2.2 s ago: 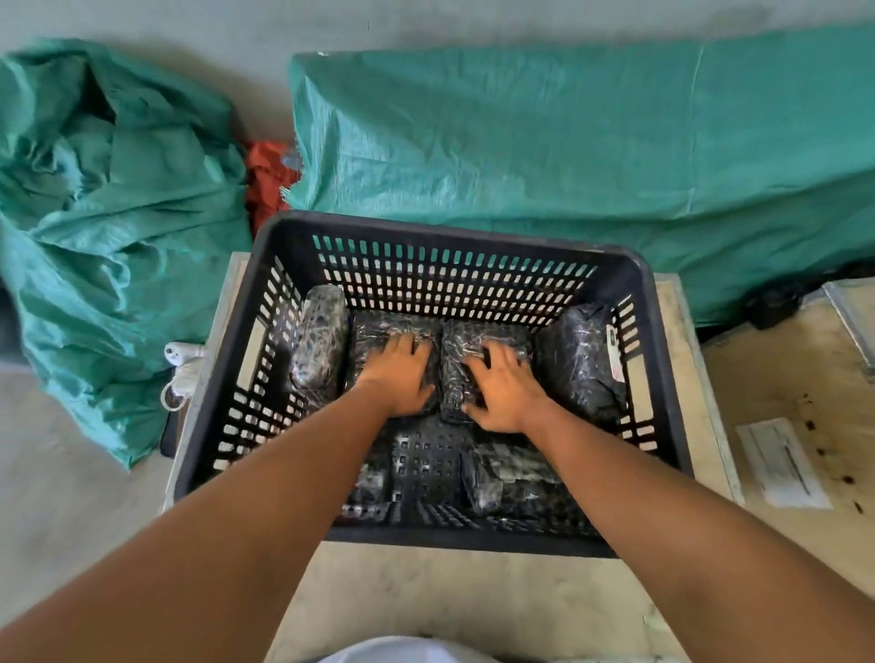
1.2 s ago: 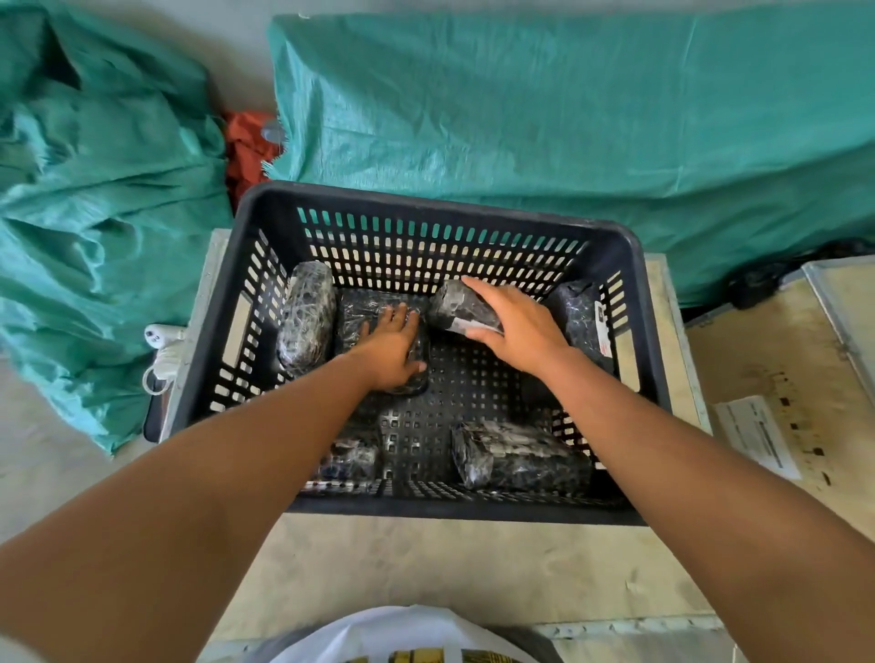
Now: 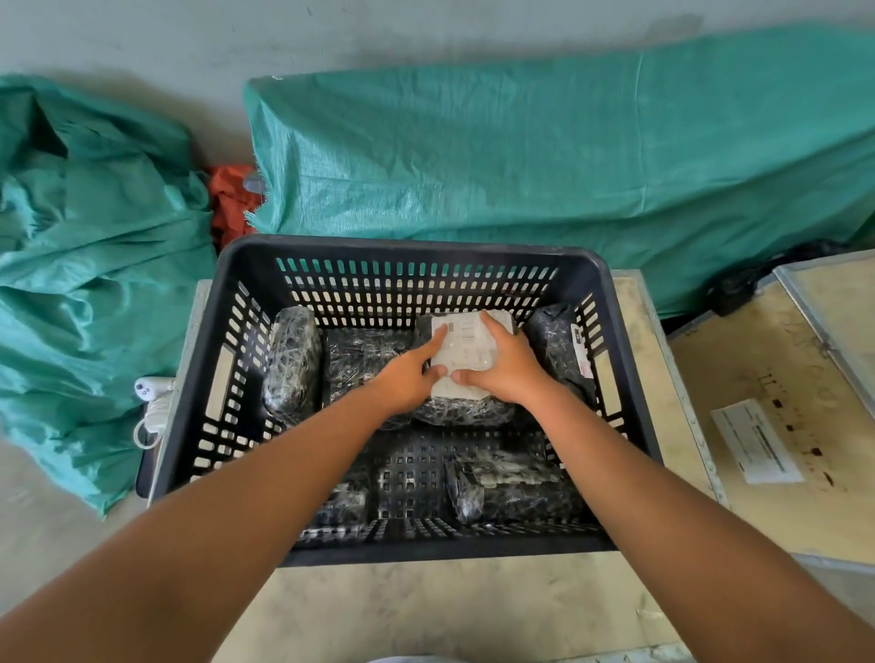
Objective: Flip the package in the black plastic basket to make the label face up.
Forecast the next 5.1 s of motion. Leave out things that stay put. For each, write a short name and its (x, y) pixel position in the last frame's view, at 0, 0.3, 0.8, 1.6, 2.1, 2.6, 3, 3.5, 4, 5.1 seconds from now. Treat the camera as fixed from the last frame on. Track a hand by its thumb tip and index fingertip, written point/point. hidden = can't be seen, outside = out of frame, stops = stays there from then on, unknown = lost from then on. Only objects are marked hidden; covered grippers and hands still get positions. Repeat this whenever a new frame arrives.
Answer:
black wrapped package with white label: (465, 366) (470, 367) (463, 376) (480, 401) (480, 401) (480, 401) (480, 401) hidden hidden hidden
dark gray mailer with red-stamped label: (561, 351) (561, 351) (561, 351) (545, 360) (512, 348) (473, 330) (490, 312) (480, 362) (468, 371) (473, 377)
left hand: (443, 366)/(443, 322) (447, 370)/(438, 327) (440, 397)/(437, 358) (572, 405)/(539, 365) (474, 352)/(486, 329) (408, 272)/(429, 240) (448, 320)/(422, 223) (461, 399)/(449, 306) (452, 391)/(444, 331) (477, 411)/(478, 351)
right hand: (452, 378)/(484, 310) (454, 381)/(484, 316) (477, 394)/(483, 357) (574, 351)/(551, 322) (542, 332)/(531, 297) (530, 336)/(530, 295) (534, 307)/(541, 269) (509, 354)/(519, 302) (485, 396)/(495, 333) (530, 427)/(529, 365)

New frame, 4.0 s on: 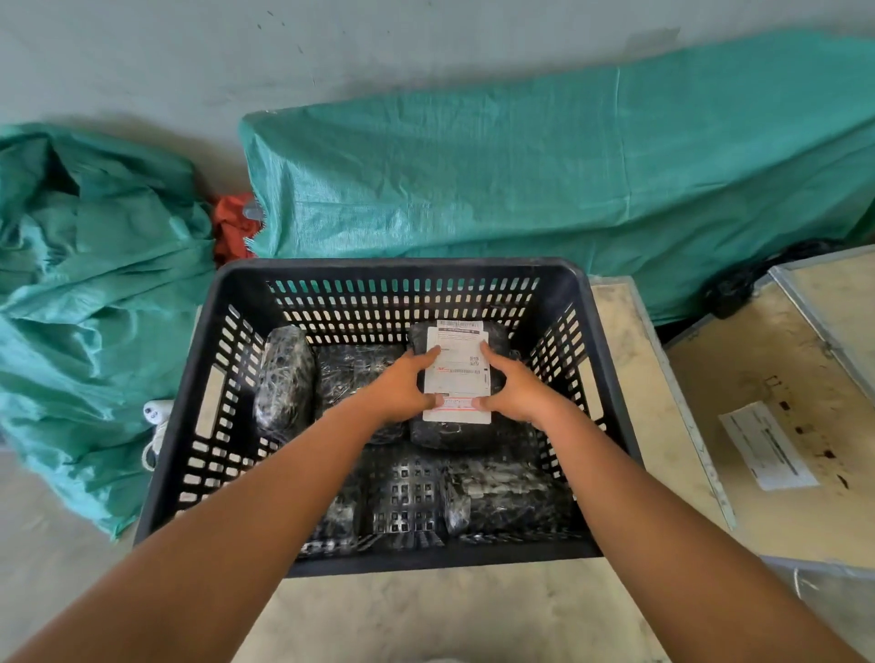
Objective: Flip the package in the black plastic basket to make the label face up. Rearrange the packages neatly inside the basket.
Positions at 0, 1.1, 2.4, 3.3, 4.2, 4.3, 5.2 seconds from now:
dark gray mailer with red-stamped label: (458, 383) (459, 388) (453, 435) stops
black wrapped package with barcode label: (507, 496) (507, 496) (472, 457) (493, 360) (464, 361) stops
left hand: (441, 402)/(432, 344) (460, 421)/(460, 362) (441, 447)/(467, 405) (467, 417)/(442, 288) (456, 388)/(441, 317) (455, 391)/(440, 319) (413, 365)/(398, 320)
right hand: (474, 406)/(483, 344) (513, 435)/(512, 374) (522, 453)/(515, 427) (553, 392)/(556, 321) (472, 374)/(483, 312) (471, 377)/(481, 313) (475, 367)/(484, 322)

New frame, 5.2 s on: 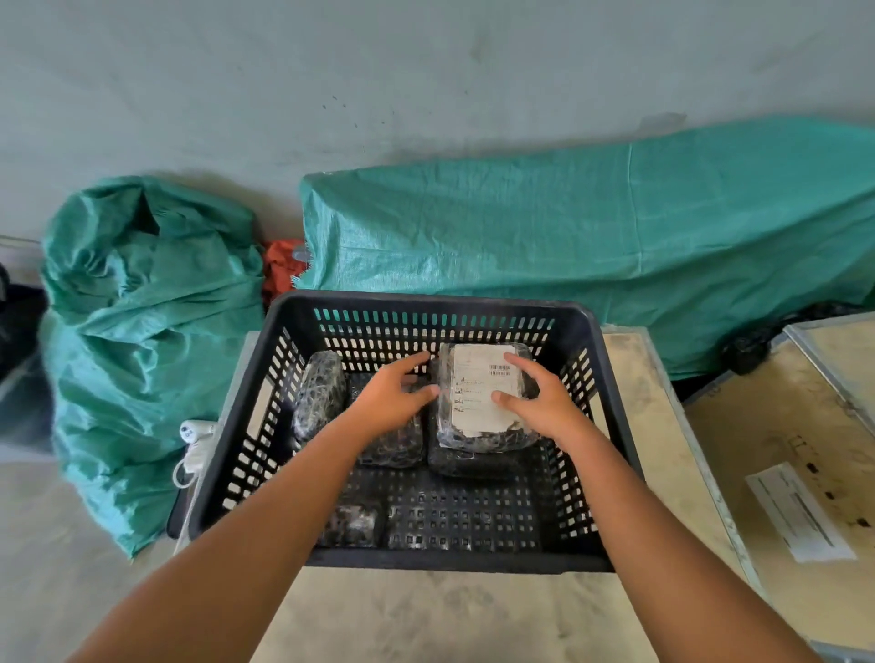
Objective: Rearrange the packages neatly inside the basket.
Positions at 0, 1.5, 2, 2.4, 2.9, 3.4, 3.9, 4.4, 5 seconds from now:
black wrapped package with creased label: (386, 424) (374, 402) (366, 374) (374, 391) (383, 394) (381, 414) stops
left hand: (437, 389)/(427, 349) (299, 389)/(300, 342) (296, 385)/(295, 343) (353, 385)/(353, 325) (372, 399)/(373, 342) (368, 427)/(357, 368) (380, 439)/(357, 399) (388, 465)/(357, 394) (382, 457)/(362, 389)
right hand: (494, 395)/(503, 355) (378, 439)/(354, 402) (385, 382)/(366, 350) (397, 356)/(380, 336) (394, 391)/(393, 348) (385, 386)/(375, 371) (409, 389)/(402, 383) (412, 386)/(403, 393) (410, 431)/(408, 383)

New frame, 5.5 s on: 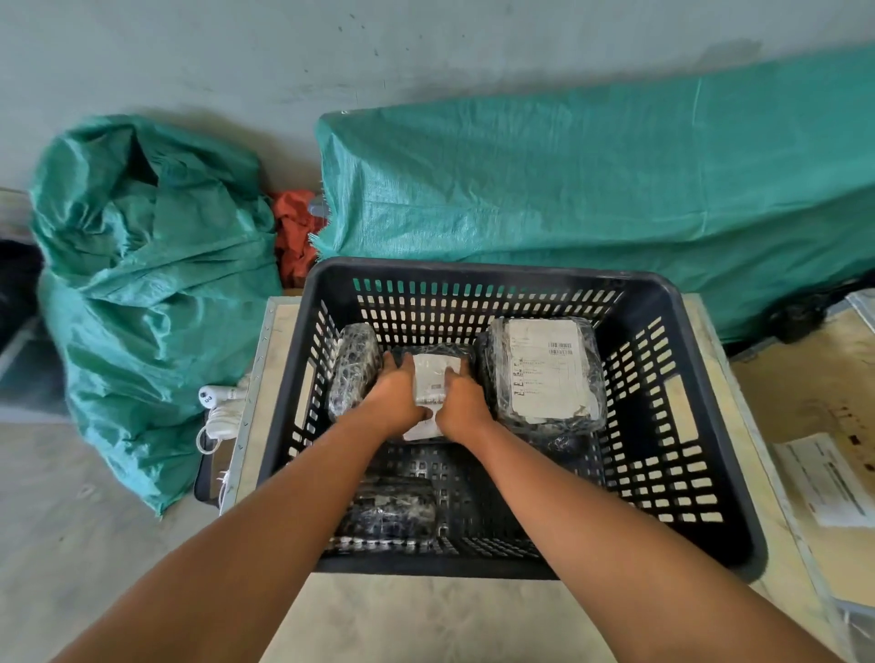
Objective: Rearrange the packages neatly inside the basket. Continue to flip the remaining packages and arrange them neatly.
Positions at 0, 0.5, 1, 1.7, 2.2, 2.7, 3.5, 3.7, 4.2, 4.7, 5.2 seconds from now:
black wrapped package with creased label: (431, 394) (423, 436) stops
black wrapped package with barcode label: (353, 370) (354, 387) (356, 388) (387, 388) (433, 354) (420, 342) (425, 379) (425, 380) (424, 379) (427, 424) (427, 424)
black wrapped package with barcode label: (387, 511) (387, 511) (387, 511) (387, 511) (387, 511) (387, 511) (387, 511) (387, 511) (387, 511) (387, 511) (393, 494)
left hand: (428, 416)/(405, 348) (324, 377)/(305, 310) (323, 390)/(302, 313) (321, 377)/(292, 302) (399, 390)/(380, 284) (404, 379)/(365, 291) (414, 405)/(389, 334) (413, 405)/(393, 335) (412, 386)/(393, 335) (389, 483)/(385, 435) (375, 522)/(397, 475)
right hand: (437, 413)/(446, 378) (370, 375)/(382, 344) (338, 407)/(350, 370) (403, 371)/(392, 336) (479, 305)/(463, 280) (445, 362)/(459, 290) (432, 399)/(453, 334) (433, 398)/(455, 335) (429, 406)/(443, 347) (421, 496)/(417, 478) (422, 504)/(400, 488)

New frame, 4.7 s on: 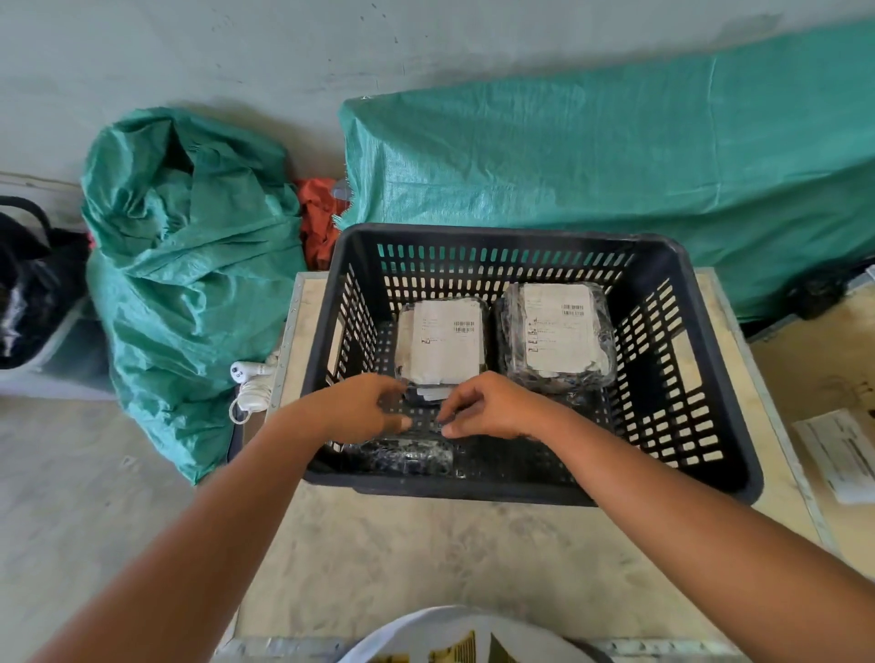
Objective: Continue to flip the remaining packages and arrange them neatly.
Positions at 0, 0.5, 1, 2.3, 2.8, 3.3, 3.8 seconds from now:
black wrapped package with barcode label: (399, 455) (414, 440) (425, 412) (453, 298) (448, 323) stops
left hand: (411, 425)/(407, 386) (398, 460)/(418, 422) (411, 410)/(427, 362) (438, 337)/(405, 245) (432, 350)/(415, 278) (439, 354)/(417, 280) (438, 355)/(411, 280)
right hand: (441, 437)/(437, 423) (441, 445)/(421, 430) (463, 395)/(447, 377) (486, 288)/(488, 240) (461, 334)/(478, 279) (463, 334)/(480, 285) (464, 332)/(482, 288)

